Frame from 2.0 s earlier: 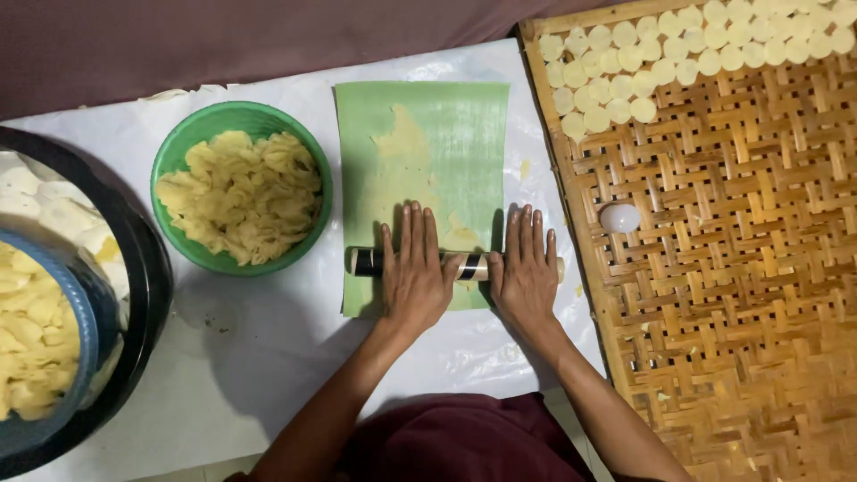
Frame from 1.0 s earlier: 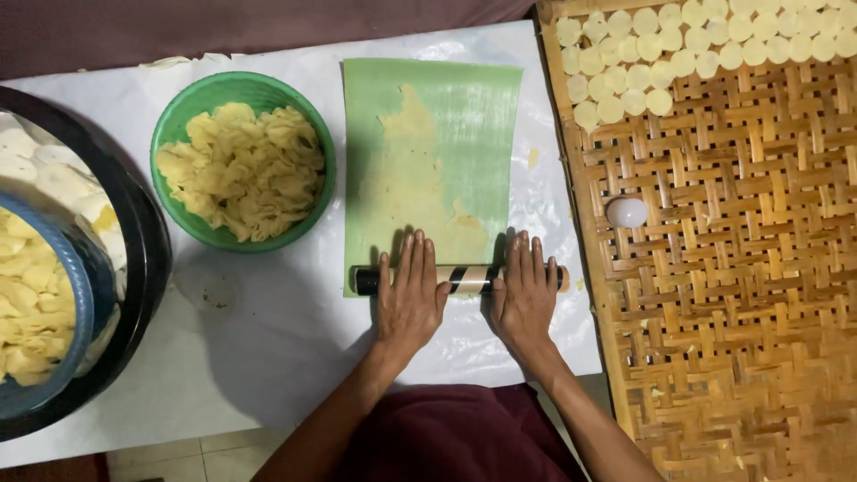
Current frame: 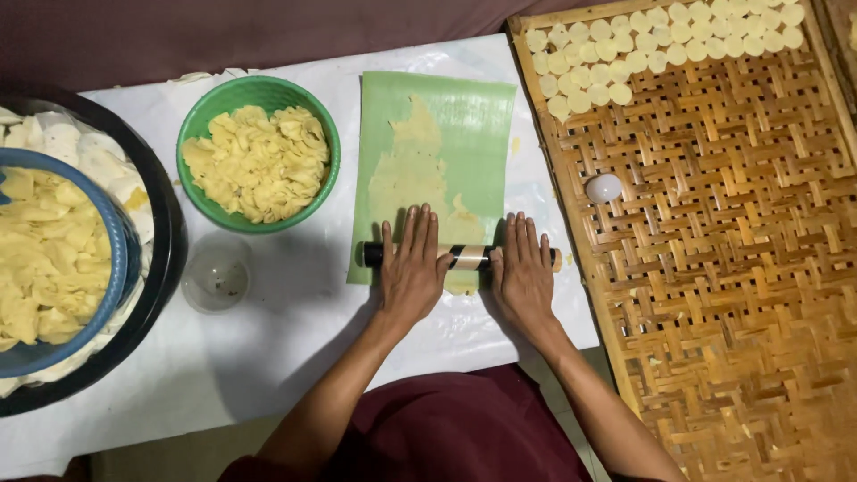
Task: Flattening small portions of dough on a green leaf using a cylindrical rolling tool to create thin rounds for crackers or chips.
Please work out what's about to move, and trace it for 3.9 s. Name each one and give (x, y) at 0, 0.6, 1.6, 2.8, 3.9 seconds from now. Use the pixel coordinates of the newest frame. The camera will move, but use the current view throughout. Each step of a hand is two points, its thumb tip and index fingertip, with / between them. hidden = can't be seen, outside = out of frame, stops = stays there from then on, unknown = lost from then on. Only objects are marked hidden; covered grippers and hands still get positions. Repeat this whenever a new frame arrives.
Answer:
black-striped wooden rolling pin: (459, 257) (457, 238) (460, 212) (436, 295) (423, 340)
small scrap of yellow dough: (459, 287) (459, 287) (459, 287) hidden (453, 339)
left hand: (455, 254)/(436, 213) (454, 241)/(438, 202) (455, 189)/(440, 144) (415, 281)/(398, 246) (411, 343)/(418, 341)
right hand: (492, 251)/(508, 218) (474, 241)/(484, 207) (484, 185)/(505, 156) (475, 276)/(491, 239) (473, 326)/(472, 323)

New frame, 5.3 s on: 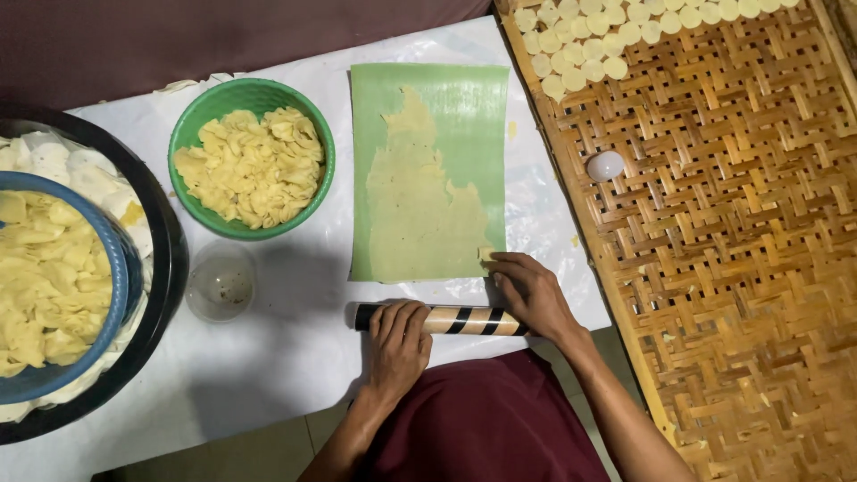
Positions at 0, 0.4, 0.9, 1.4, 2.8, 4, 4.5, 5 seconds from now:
black-striped wooden rolling pin: (445, 320) (445, 266) (444, 252) (449, 252) (454, 324) (454, 310) (455, 268) (451, 290)
left hand: (417, 326)/(429, 311) (415, 278)/(434, 253) (451, 227)/(444, 192) (455, 227)/(440, 190) (449, 335)/(453, 332) (467, 321)/(475, 300) (474, 259)/(454, 224) (468, 301)/(452, 262)
right hand: (496, 276)/(485, 267) (502, 257)/(507, 247) (499, 225)/(508, 191) (496, 225)/(507, 190) (514, 321)/(510, 302) (528, 268)/(526, 257) (510, 236)/(519, 202) (506, 289)/(524, 252)

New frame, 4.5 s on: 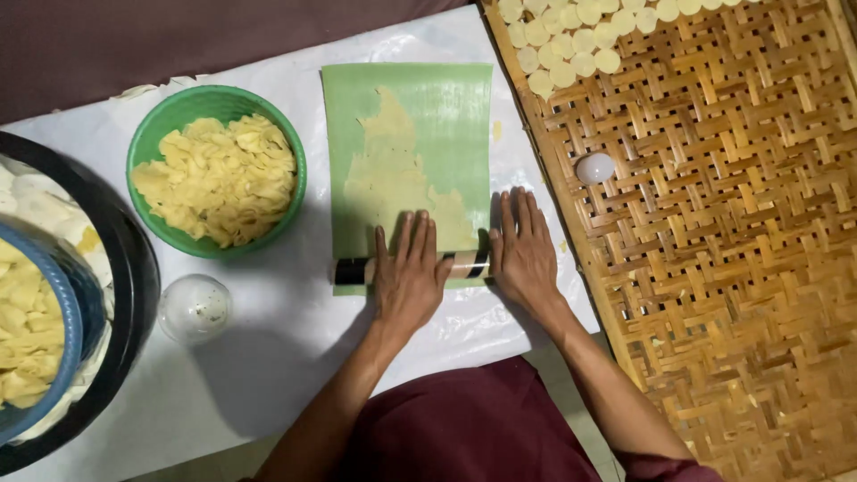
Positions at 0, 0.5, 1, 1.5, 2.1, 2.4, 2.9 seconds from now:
black-striped wooden rolling pin: (437, 266) (433, 288) (435, 252) (435, 258) (429, 256) (428, 218) (438, 265)
left hand: (455, 257)/(434, 221) (450, 299)/(433, 260) (454, 219)/(428, 179) (452, 265)/(436, 227) (451, 255)/(429, 218) (456, 172)/(420, 130) (456, 282)/(431, 246)
right hand: (492, 231)/(502, 195) (489, 284)/(507, 246) (486, 220)/(501, 191) (475, 246)/(491, 209) (472, 235)/(490, 197) (472, 152)/(491, 115) (479, 272)/(490, 235)

